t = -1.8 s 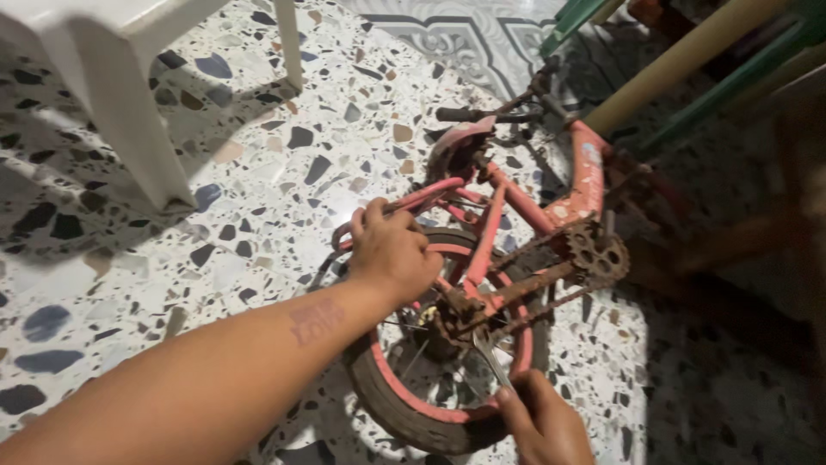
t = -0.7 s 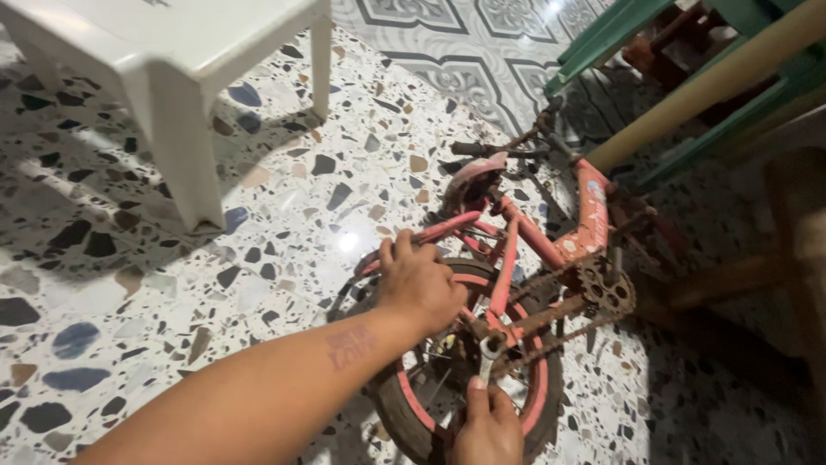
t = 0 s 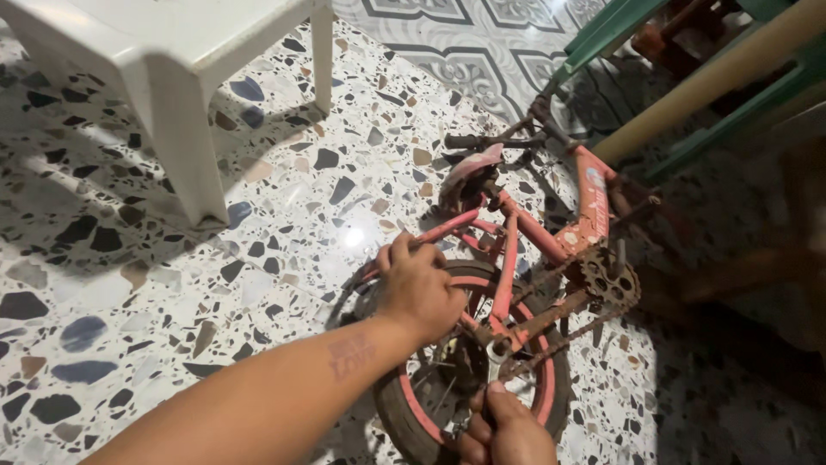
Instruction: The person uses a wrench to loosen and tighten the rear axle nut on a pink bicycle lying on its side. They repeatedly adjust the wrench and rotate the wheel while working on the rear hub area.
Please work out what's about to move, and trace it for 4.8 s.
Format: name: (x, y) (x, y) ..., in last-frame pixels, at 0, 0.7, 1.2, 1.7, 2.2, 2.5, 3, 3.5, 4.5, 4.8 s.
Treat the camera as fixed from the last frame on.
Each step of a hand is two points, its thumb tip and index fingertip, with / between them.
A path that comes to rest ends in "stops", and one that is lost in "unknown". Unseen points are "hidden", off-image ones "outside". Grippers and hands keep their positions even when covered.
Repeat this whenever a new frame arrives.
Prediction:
silver open-end wrench: (492, 382) (527, 385) (539, 356) (459, 410) (466, 420) (469, 419) (479, 409) (447, 417) (394, 454) (509, 415)
small rusty pink bicycle: (529, 276) (535, 268) (529, 246) (507, 291) (499, 283) (503, 280) (507, 275) (504, 299) (512, 302) (508, 305)
left hand: (456, 291)/(447, 290) (459, 296)/(453, 297) (469, 284)/(462, 285) (416, 303)/(408, 303) (412, 305)/(424, 296) (415, 310)/(421, 302) (395, 278)/(403, 227) (389, 273)/(391, 240) (394, 274)/(388, 250) (393, 271)/(387, 239)
right hand: (495, 386)/(481, 408) (529, 383)/(533, 404) (537, 354)/(534, 378) (464, 417)/(455, 419) (473, 400)/(457, 411) (468, 391)/(452, 403) (470, 382)/(453, 395) (458, 387)/(434, 390) (398, 458)/(378, 451) (520, 422)/(524, 438)

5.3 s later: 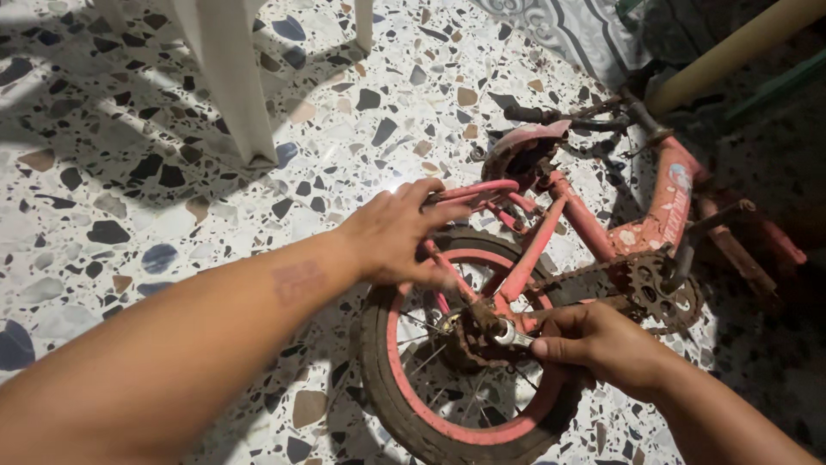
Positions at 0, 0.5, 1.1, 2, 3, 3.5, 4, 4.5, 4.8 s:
silver open-end wrench: (534, 344) (536, 352) (501, 380) (532, 391) (539, 346) (528, 374) (525, 380) (519, 382) (528, 380)
left hand: (447, 286)/(462, 212) (449, 300)/(430, 254) (459, 304)/(436, 257) (462, 304)/(438, 260) (463, 302)/(437, 254) (461, 301)/(436, 253) (460, 305)/(433, 257) (465, 305)/(435, 262) (467, 304)/(444, 257)
right hand: (536, 344)/(529, 349) (538, 355)/(549, 376) (506, 375)/(489, 384) (537, 406)/(524, 411) (539, 339)/(536, 347) (537, 369)/(533, 390) (538, 382)/(524, 395) (523, 386)/(514, 416) (518, 395)/(517, 389)

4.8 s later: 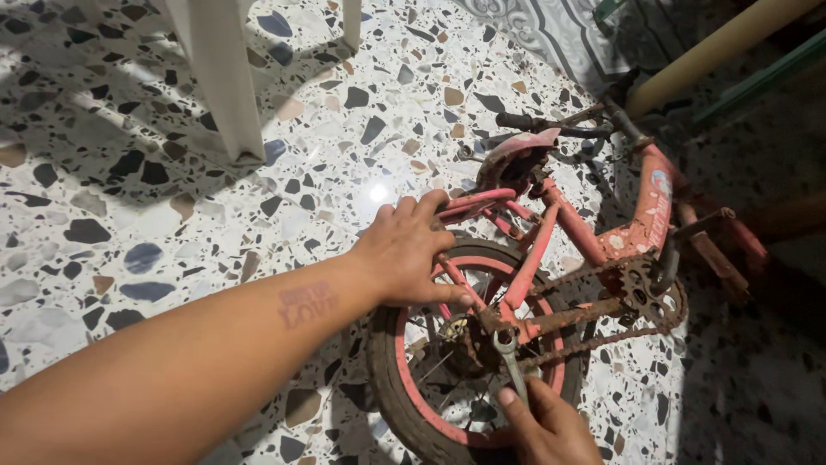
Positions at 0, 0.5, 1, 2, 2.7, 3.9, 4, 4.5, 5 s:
silver open-end wrench: (518, 377) (511, 373) (509, 379) (500, 393) (508, 388) (553, 360) (537, 378) (500, 387) (488, 379)
left hand: (463, 306)/(438, 259) (463, 270)/(451, 195) (455, 303)/(441, 265) (447, 297)/(426, 259) (465, 281)/(442, 249) (455, 260)/(443, 255) (453, 260)/(439, 257) stops
right hand: (509, 392)/(507, 386) (505, 383)/(516, 368) (513, 380)/(499, 394) (501, 397)/(489, 407) (510, 389)/(494, 422) (556, 361)/(538, 362) (556, 387)/(541, 387) (500, 401)/(485, 411) (485, 384)/(468, 388)

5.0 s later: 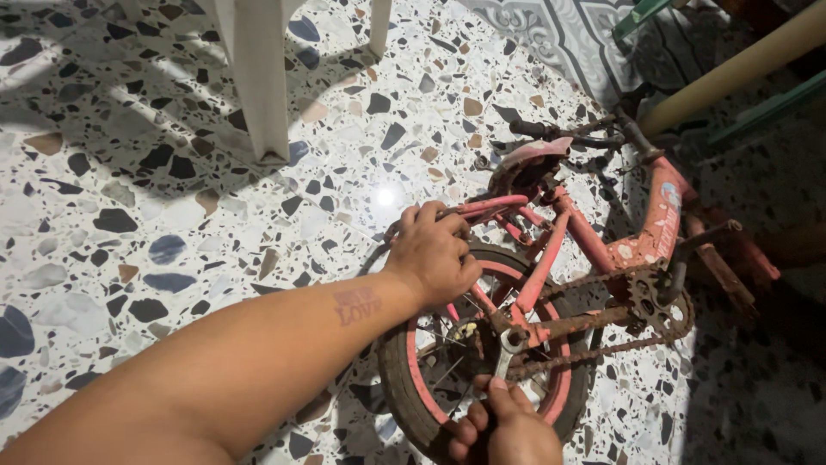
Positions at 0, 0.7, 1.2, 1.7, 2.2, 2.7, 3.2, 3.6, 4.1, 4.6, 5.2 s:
silver open-end wrench: (499, 376) (551, 358) (596, 320) (524, 399) (513, 378) (505, 381) (499, 382) (521, 386) (543, 367) (545, 335) (581, 287)
right hand: (496, 380)/(480, 383) (559, 364)/(551, 361) (602, 325)/(607, 332) (529, 414)/(513, 420) (516, 394)/(498, 398) (506, 396)/(488, 396) (499, 397)/(479, 396) (519, 397)/(501, 403) (548, 372)/(546, 392) (551, 336)/(559, 342) (591, 294)/(591, 295)

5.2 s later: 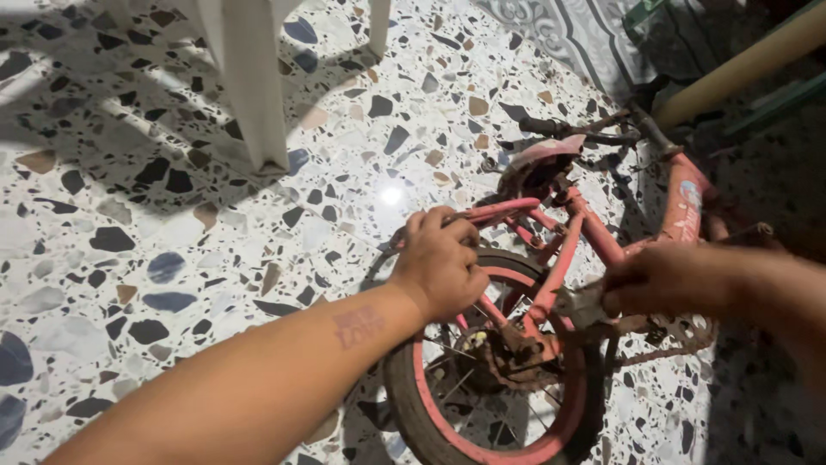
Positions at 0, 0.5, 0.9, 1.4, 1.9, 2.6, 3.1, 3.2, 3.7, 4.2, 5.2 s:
silver open-end wrench: (594, 304) (544, 360) (512, 397) (513, 389) (493, 390) (498, 409) (505, 397) (504, 395) (522, 391) (542, 388) (593, 350)

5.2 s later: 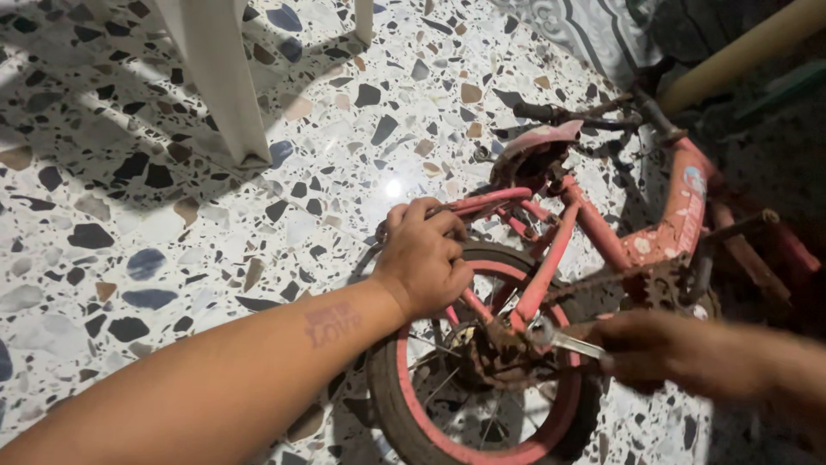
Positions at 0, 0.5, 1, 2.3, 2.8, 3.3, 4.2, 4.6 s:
silver open-end wrench: (581, 347) (499, 410) (464, 395) (441, 345) (456, 365) (459, 385) (552, 387) (546, 331)
right hand: (600, 376)/(584, 365) (493, 433)/(476, 427) (462, 396)/(449, 397) (460, 339)/(434, 331) (471, 353)/(447, 357) (473, 367)/(448, 374) (564, 384)/(555, 398) (553, 326)/(549, 311)

